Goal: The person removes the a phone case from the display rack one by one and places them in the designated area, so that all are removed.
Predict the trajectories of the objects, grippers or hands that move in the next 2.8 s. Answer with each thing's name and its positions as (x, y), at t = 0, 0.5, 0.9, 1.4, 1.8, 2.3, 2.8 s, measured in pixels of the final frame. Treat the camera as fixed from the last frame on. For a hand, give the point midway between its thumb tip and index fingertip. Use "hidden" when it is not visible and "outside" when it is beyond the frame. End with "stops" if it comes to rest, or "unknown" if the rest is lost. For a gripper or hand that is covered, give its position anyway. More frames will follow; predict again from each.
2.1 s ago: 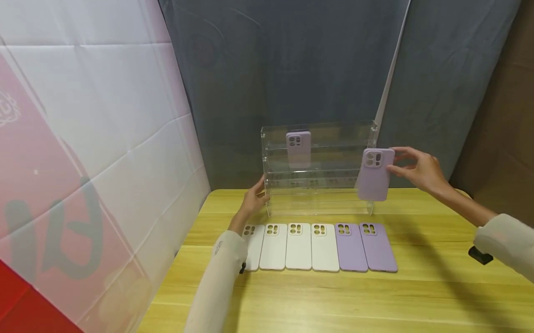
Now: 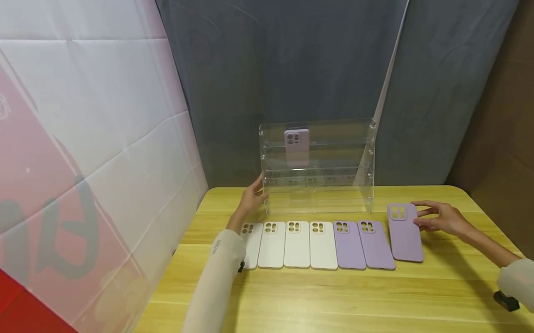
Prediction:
purple phone case: (406, 232) (405, 241) (404, 243) stops
right hand: (399, 212) (396, 221) (395, 224) (397, 224) (391, 211) (376, 192) (362, 179)

